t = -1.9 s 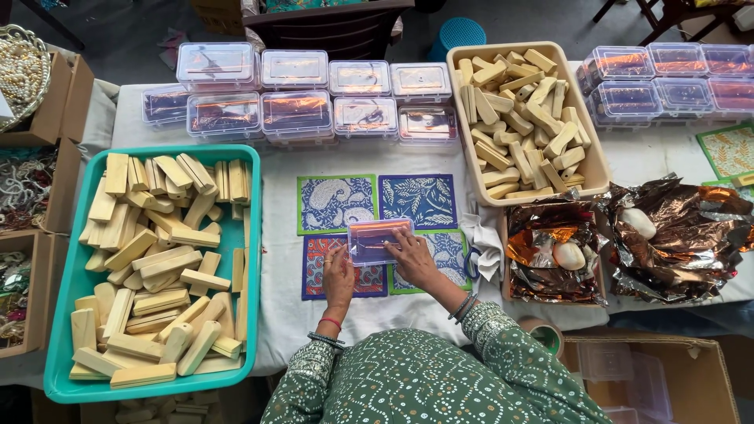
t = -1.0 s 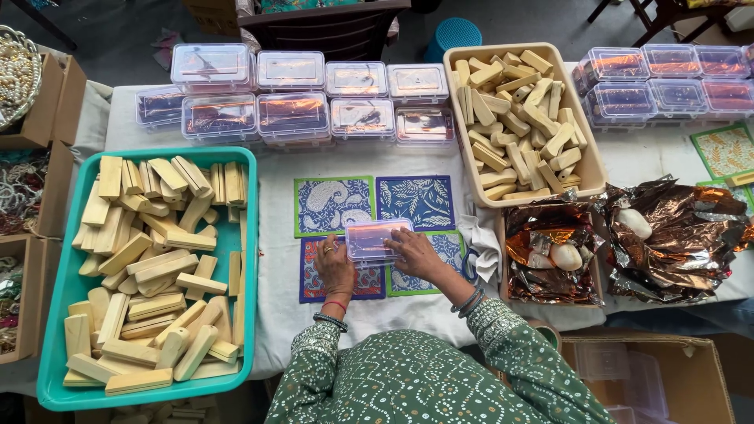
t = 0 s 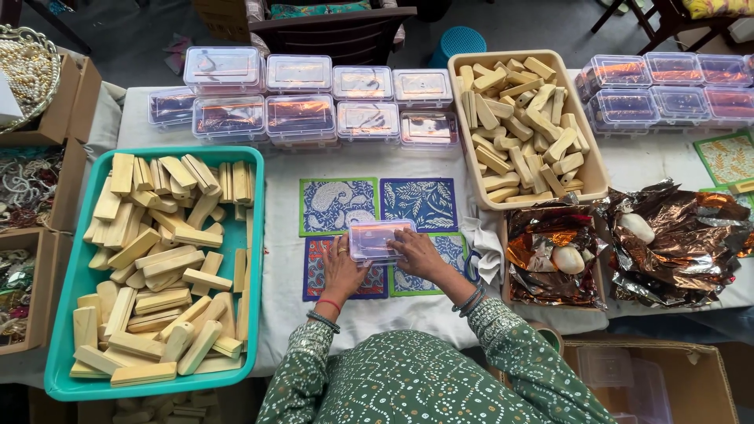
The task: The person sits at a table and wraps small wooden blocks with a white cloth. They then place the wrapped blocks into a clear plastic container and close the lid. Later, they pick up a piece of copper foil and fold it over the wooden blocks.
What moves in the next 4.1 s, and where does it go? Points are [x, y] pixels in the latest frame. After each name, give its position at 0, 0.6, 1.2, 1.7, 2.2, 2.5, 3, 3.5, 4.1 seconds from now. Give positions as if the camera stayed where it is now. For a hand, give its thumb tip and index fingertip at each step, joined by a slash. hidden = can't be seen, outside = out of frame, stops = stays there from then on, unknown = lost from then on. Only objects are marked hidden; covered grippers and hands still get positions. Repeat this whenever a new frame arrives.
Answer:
clear plastic lidded container: [382, 241] [381, 242] [384, 241] [383, 241] [382, 243] [383, 245] [379, 243] [380, 237] [272, 130]
left hand: [371, 262]/[356, 238] [349, 258]/[342, 247] [369, 270]/[358, 239] [367, 267]/[356, 241] [367, 267]/[355, 241] [367, 269]/[355, 243] [365, 267]/[351, 242] [364, 261]/[353, 237] [321, 252]/[299, 236]
right hand: [402, 263]/[389, 240] [401, 265]/[387, 244] [408, 270]/[411, 245] [406, 267]/[407, 246] [405, 265]/[408, 245] [409, 264]/[416, 246] [406, 247]/[414, 241] [405, 245]/[412, 239] [302, 137]/[312, 136]

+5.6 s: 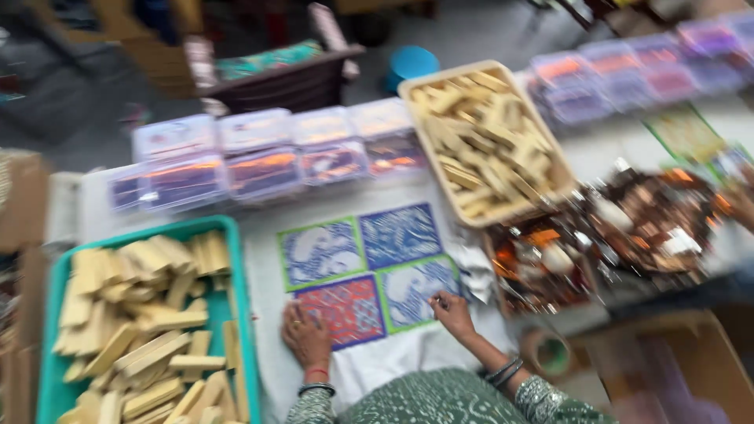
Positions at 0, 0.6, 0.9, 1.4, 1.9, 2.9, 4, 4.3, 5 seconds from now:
white cloth: [471, 271] [471, 271] [471, 271] [471, 271] [471, 271] [468, 275] [379, 303] [387, 286] [386, 299]
rounded pale wooden block: hidden hidden hidden hidden hidden [373, 296] [382, 275] [394, 308] [381, 300]
left hand: [320, 315]/[301, 301] [386, 328]/[376, 306] [385, 329]/[377, 308] [384, 340]/[374, 317] [378, 343]/[369, 320] [360, 290]/[372, 283] [366, 285]/[380, 278] [371, 291]/[390, 287] [375, 295]/[376, 278]
right hand: [430, 299]/[431, 302] [552, 284]/[550, 283] [535, 280]/[534, 268] [518, 222]/[516, 217] [495, 199]/[500, 195] [470, 290]/[465, 279] [384, 323]/[377, 299] [393, 270]/[389, 267] [381, 302]/[380, 279]

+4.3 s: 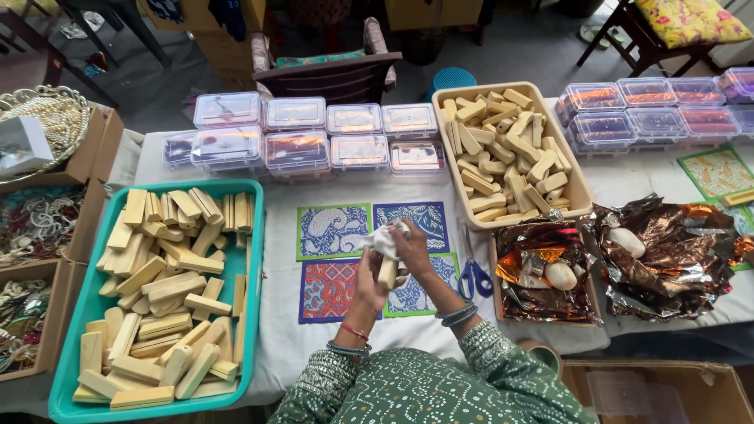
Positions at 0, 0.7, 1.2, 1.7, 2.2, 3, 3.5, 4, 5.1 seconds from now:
white cloth: [383, 240] [378, 245] [356, 271] [372, 245] [375, 243] [364, 265] [392, 246] [365, 257] [362, 268]
rounded pale wooden block: [388, 266] [376, 257] [368, 253] [373, 266] [372, 264] [373, 253] [383, 259] [368, 249] [375, 245]
left hand: [368, 248]/[387, 248] [372, 251]/[375, 237] [340, 250]/[366, 235] [347, 251]/[371, 238] [349, 250]/[374, 246] [349, 254]/[372, 243] [371, 255]/[383, 244] [352, 254]/[375, 250] [358, 250]/[375, 242]
right hand: [391, 228]/[387, 226] [375, 251]/[376, 230] [370, 291]/[361, 275] [376, 246]/[370, 232] [373, 259]/[370, 242] [375, 294]/[370, 286] [388, 223]/[384, 226] [372, 289]/[366, 276] [365, 275]/[362, 259]

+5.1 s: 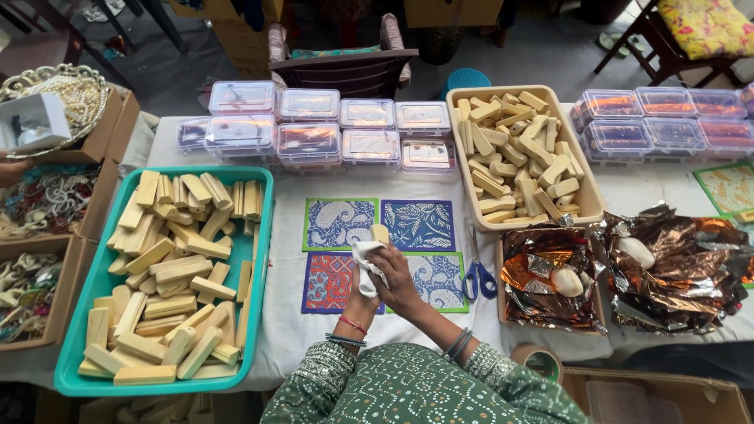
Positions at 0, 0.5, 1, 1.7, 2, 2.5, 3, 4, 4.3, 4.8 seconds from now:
white cloth: [368, 266] [390, 223] [368, 260] [395, 242] [381, 243] [397, 271] [393, 284] [434, 281] stops
rounded pale wooden block: [381, 244] [386, 257] [383, 247] [382, 265] [382, 269] [364, 251] [375, 251] [332, 269] [328, 269] [326, 272]
left hand: [364, 248]/[381, 240] [374, 251]/[385, 243] [349, 249]/[377, 239] [380, 255]/[377, 235] [364, 252]/[384, 246] [353, 243]/[360, 235] [377, 253]/[372, 240] [343, 268]/[330, 272] [339, 275]/[318, 265] [274, 269]/[270, 260]
right hand: [370, 273]/[368, 257] [388, 218]/[390, 216] [369, 280]/[370, 260] [392, 234]/[396, 229] [383, 253]/[381, 239] [402, 267]/[402, 257] [390, 266]/[403, 273] [434, 260]/[441, 263] [416, 303]/[427, 272] [437, 277]/[436, 264]

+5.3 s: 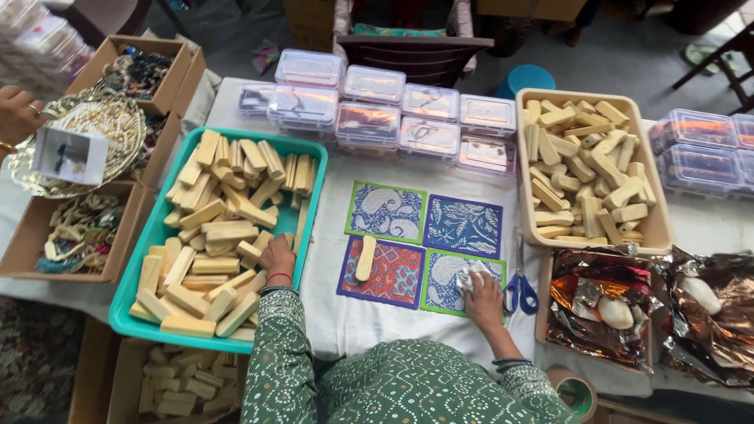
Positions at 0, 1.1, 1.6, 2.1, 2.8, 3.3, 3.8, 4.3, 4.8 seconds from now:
white cloth: [470, 277] [414, 246] [439, 223] [438, 217] [416, 254] [441, 229] [438, 230] [442, 230] [443, 226]
grooved pale wooden block: hidden [427, 233] [426, 251] [422, 244] [411, 228] [429, 262] [426, 253] stops
left hand: [286, 248]/[283, 241] [405, 225]/[425, 215] [423, 235]/[436, 240] [408, 224]/[431, 230] [388, 221]/[413, 232] [423, 239]/[436, 257] [417, 229]/[435, 236] [420, 226]/[437, 237] [426, 232]/[439, 235]
right hand: [465, 292]/[471, 271] [419, 268]/[417, 245] [441, 241]/[441, 221] [434, 238]/[437, 220] [419, 280]/[414, 265] [433, 231]/[437, 225] [435, 235]/[441, 221] [441, 225]/[441, 221] [437, 238]/[442, 221]

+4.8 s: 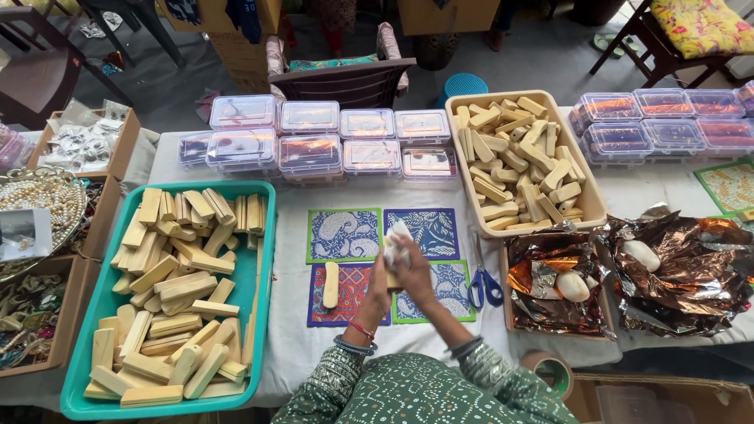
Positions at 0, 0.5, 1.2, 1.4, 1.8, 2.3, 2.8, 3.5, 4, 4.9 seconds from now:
white cloth: [397, 243] [402, 244] [401, 241] [376, 269] [396, 248] [397, 241] [394, 242] [408, 275] [408, 250] [393, 254]
grooved pale wooden block: [392, 270] [399, 272] [398, 274] [374, 253] [397, 278] [392, 271] [391, 270] [378, 260] [399, 277] [387, 278]
left hand: [384, 252]/[399, 252] [383, 250]/[403, 247] [390, 248]/[406, 262] [363, 249]/[379, 249] [392, 254]/[403, 259] [383, 251]/[398, 253] [380, 248]/[394, 251] [361, 244]/[375, 244] [394, 253]/[407, 274] [377, 253]/[388, 249]
right hand: [393, 256]/[395, 239] [405, 234]/[404, 228] [394, 240]/[393, 238] [380, 281]/[376, 269] [397, 240]/[399, 241] [397, 254]/[393, 237] [397, 236]/[396, 226] [409, 280]/[406, 270] [402, 246]/[401, 244] [386, 271]/[384, 250]

